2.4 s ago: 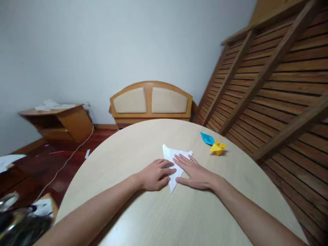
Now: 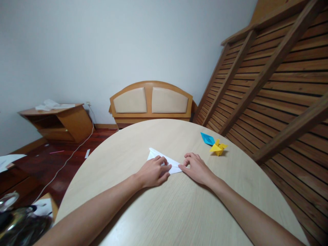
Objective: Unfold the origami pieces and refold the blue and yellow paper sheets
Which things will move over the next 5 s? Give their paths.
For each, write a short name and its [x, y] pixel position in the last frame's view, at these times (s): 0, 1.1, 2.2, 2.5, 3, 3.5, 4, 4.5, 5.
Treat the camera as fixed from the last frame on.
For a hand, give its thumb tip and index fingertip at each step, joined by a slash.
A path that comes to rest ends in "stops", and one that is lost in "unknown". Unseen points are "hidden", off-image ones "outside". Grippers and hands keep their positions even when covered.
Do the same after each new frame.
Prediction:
white folded paper: [165, 162] [164, 163] [163, 168] [163, 167] [156, 159] [160, 161] [161, 161] [159, 161] [163, 162]
left hand: [169, 174]/[172, 169] [169, 172]/[169, 172] [170, 173]/[170, 172] [168, 175]/[170, 176] [170, 178]/[174, 163] [170, 177]/[171, 161] [170, 177]/[171, 161] [170, 180]/[172, 161] [163, 170]/[161, 156]
right hand: [180, 165]/[184, 167] [179, 167]/[177, 166] [176, 173]/[176, 174] [179, 175]/[177, 176] [173, 180]/[170, 161] [173, 182]/[176, 160] [179, 175]/[185, 159] [171, 179]/[170, 160] [171, 180]/[169, 162]

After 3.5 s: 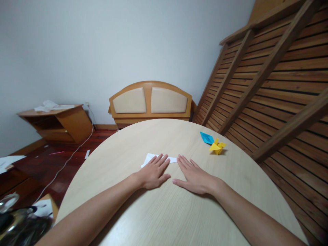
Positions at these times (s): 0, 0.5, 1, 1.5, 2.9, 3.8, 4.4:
white folded paper: [160, 161] [161, 160] [159, 160] [163, 161] [162, 160] [169, 165] [168, 171]
left hand: [170, 176]/[170, 160] [170, 176]/[171, 160] [170, 179]/[172, 160] [163, 169]/[160, 156] [169, 173]/[172, 162] unknown
right hand: [173, 181]/[176, 159] [179, 174]/[185, 158] [171, 178]/[170, 159] [171, 179]/[169, 161] [183, 167]/[184, 164] [180, 167]/[179, 169] [175, 172]/[174, 174]

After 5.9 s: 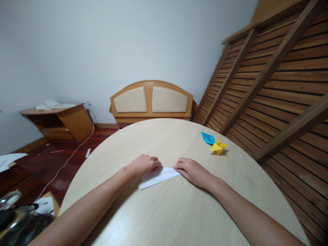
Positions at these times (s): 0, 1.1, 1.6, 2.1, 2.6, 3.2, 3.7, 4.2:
white folded paper: [160, 176] [164, 166] stops
left hand: [159, 167]/[159, 169] [169, 181]/[174, 175] [169, 178]/[175, 175] [169, 174]/[176, 173] stops
right hand: [177, 169]/[171, 171] [178, 167]/[171, 167] [186, 168]/[181, 172] [195, 169]/[193, 174] [180, 171]/[177, 171] [194, 169]/[196, 171] [193, 166]/[192, 169] [192, 165]/[193, 169]

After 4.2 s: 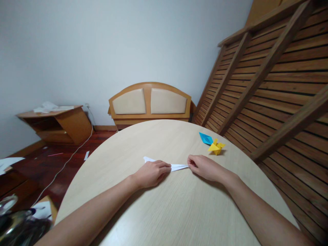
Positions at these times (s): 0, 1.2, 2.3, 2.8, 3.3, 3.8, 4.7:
left hand: [166, 173]/[174, 172] [164, 172]/[171, 170] [160, 166]/[161, 167] [153, 164]/[155, 167] [154, 164]/[160, 159] [166, 170]/[170, 167] [166, 175]/[170, 173]
right hand: [190, 165]/[191, 169] [176, 167]/[175, 167] [175, 168]/[173, 168] [177, 167]/[174, 169] [180, 166]/[178, 168] [177, 168]/[175, 170] [182, 169]/[178, 172]

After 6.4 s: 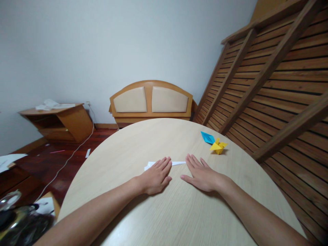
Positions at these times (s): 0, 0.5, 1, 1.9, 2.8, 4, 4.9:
white folded paper: [165, 165] [165, 164] [166, 163] [169, 165] hidden [173, 169] [173, 169]
right hand: [180, 176]/[184, 159] [180, 171]/[189, 156] [171, 175]/[171, 159] [176, 166]/[173, 165] [174, 168]/[173, 170] stops

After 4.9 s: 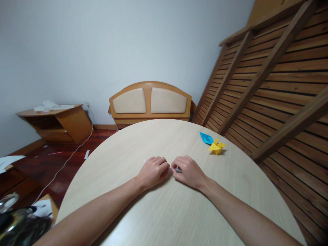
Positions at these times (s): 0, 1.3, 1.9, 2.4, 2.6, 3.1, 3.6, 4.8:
white folded paper: [172, 169] [171, 169] [170, 168] [171, 168] [170, 168] [170, 168] [165, 168] [165, 168]

